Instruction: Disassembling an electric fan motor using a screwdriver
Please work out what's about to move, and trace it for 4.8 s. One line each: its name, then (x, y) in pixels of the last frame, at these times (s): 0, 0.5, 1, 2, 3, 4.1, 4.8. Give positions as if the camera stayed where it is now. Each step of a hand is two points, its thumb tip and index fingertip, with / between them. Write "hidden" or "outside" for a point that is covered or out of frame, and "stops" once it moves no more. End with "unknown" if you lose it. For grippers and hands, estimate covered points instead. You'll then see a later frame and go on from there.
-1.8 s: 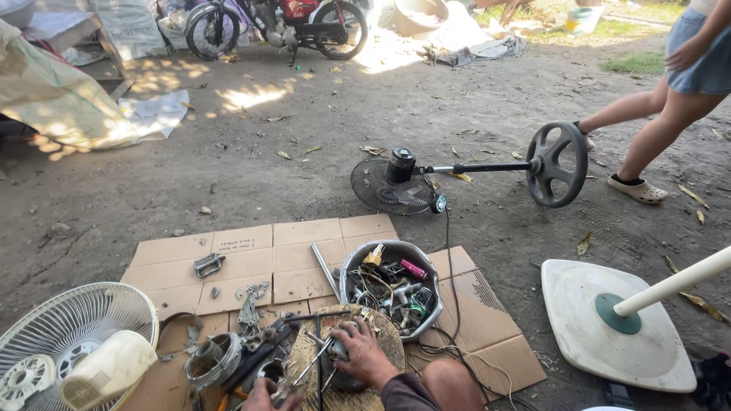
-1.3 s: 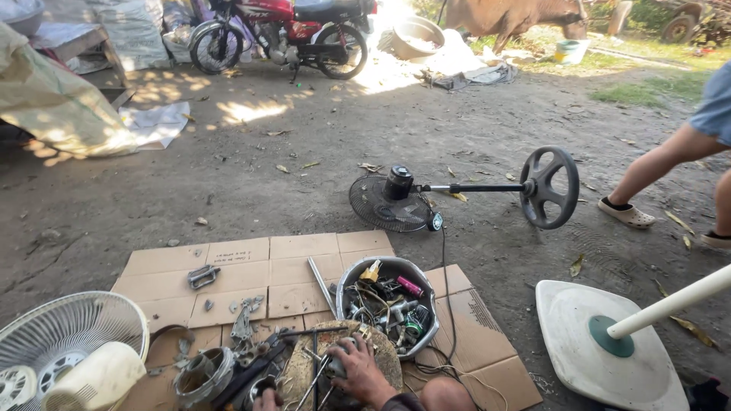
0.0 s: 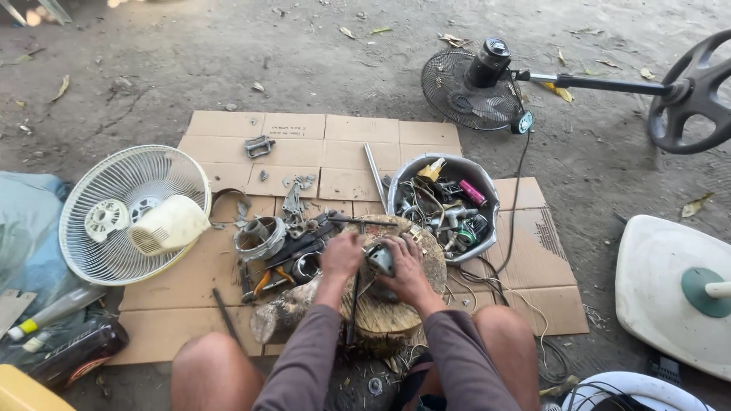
gray metal fan motor: (382, 259) (398, 296) (404, 289) (382, 256) stops
long screwdriver with dark handle: hidden hidden hidden (333, 292) (344, 287) (346, 284) (341, 288)
left hand: (362, 240)/(362, 243) (275, 290)/(260, 274) (297, 278)/(292, 282) (331, 307)/(324, 302) (332, 304)/(325, 299) (327, 291)/(331, 306) (324, 291)/(325, 307)
right hand: (374, 281)/(381, 242) (391, 321)/(401, 277) (398, 312)/(408, 273) (382, 276)/(382, 243) stops

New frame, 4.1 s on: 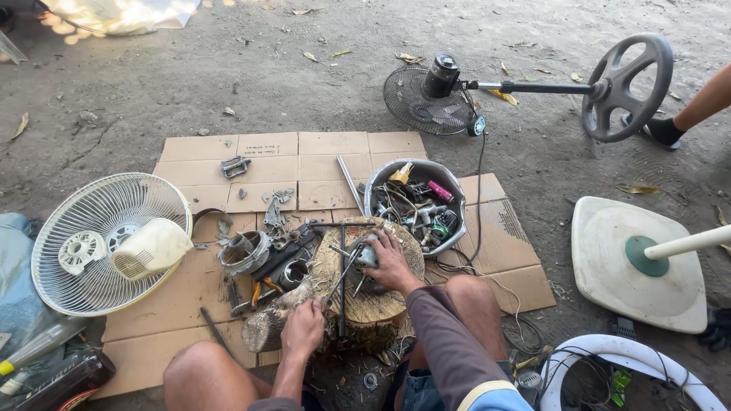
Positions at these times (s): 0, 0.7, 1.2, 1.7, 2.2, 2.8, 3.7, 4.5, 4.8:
long screwdriver with dark handle: (333, 290) (329, 294) (331, 293) (332, 294) (327, 291) (332, 292) (330, 288) (353, 301) (347, 301)
left hand: (316, 299)/(321, 314) (313, 298)/(316, 315) (320, 296)/(318, 308) (319, 296)/(318, 314) (315, 295)/(316, 311) (321, 296)/(327, 303) (327, 305)/(324, 300) (347, 318)/(343, 316) (343, 318)/(338, 313)
right hand: (366, 274)/(363, 242) (365, 275)/(364, 242) (365, 274)/(365, 242) (365, 274)/(365, 242) (365, 274)/(365, 243) (366, 251)/(365, 234) (396, 262)/(406, 236) (363, 278)/(385, 236) (362, 262)/(389, 230)

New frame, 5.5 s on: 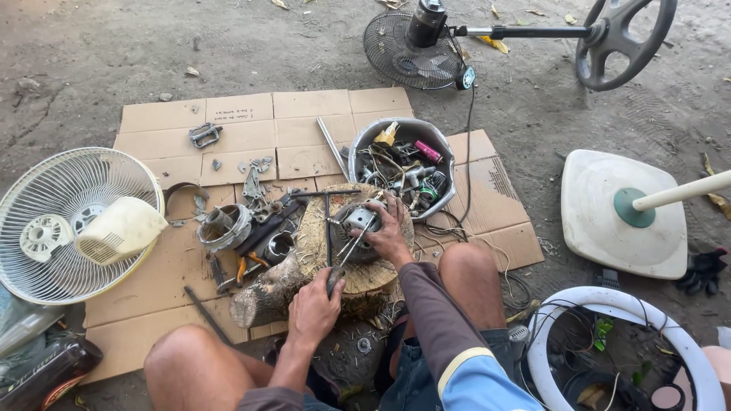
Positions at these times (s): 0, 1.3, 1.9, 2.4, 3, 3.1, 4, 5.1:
long screwdriver with dark handle: (342, 266) (337, 258) (340, 255) (342, 258) (339, 257) (339, 253) stops
left hand: (340, 281)/(331, 274) (328, 271)/(319, 262) (323, 275)/(331, 258) (333, 289)/(336, 263) (326, 284)/(326, 267) (328, 275)/(322, 259) (331, 267)/(340, 251) (332, 271)/(332, 252)
right hand: (350, 236)/(363, 210) (345, 238)/(358, 208) (349, 240)/(358, 211) (353, 243)/(361, 210) (358, 244)/(365, 206) (356, 243)/(373, 210) stops

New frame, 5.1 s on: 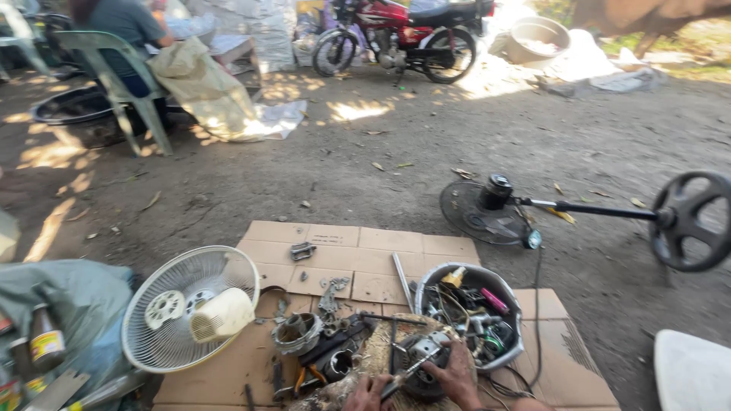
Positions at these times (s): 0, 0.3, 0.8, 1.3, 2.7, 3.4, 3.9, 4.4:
left hand: (389, 399)/(392, 376) (400, 395)/(395, 384) (384, 388)/(381, 396) (381, 399)/(380, 385) (390, 408)/(384, 391) (384, 400)/(385, 386) (391, 409)/(381, 391) (382, 384)/(397, 370)

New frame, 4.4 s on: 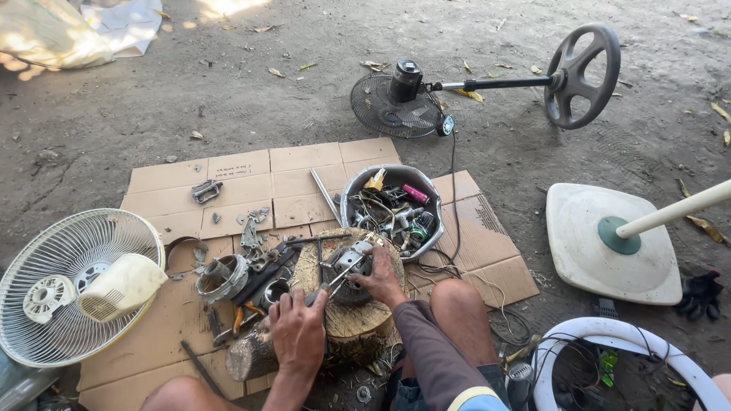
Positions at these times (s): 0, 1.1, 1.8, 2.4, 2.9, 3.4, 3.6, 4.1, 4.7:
long screwdriver with dark handle: (326, 289) (315, 304) (311, 306) (317, 302) (311, 307) (313, 303) (311, 304) (313, 306) (319, 300)
left hand: (308, 303)/(321, 287) (307, 310)/(303, 319) (300, 309)/(294, 301) (297, 307)/(294, 305) (300, 318)/(293, 315) (301, 313)/(294, 309) (311, 319)/(292, 304) (311, 318)/(294, 305) (308, 314)/(307, 301)
right hand: (346, 279)/(364, 248) (342, 287)/(355, 261) (349, 281)/(364, 250) (348, 284)/(362, 261) stops

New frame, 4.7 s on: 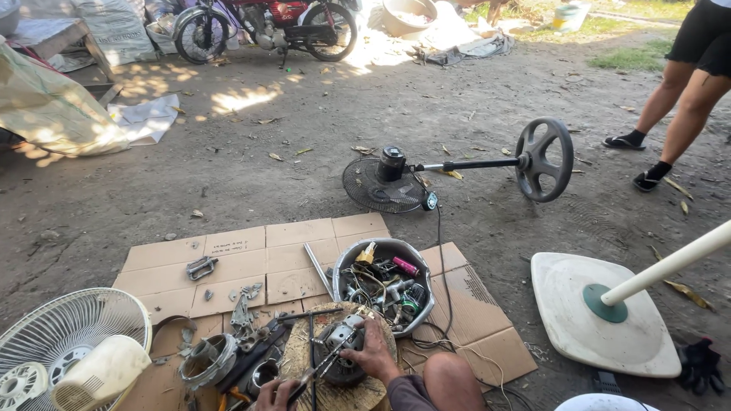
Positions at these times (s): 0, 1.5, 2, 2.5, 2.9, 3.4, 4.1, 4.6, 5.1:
right hand: (340, 354)/(354, 327) (340, 352)/(356, 328) (350, 339)/(356, 329) (361, 331)/(358, 325) (360, 331)/(356, 327) (361, 330)/(357, 324) (363, 328)/(359, 326) (350, 309)/(351, 303) (367, 362)/(389, 319)

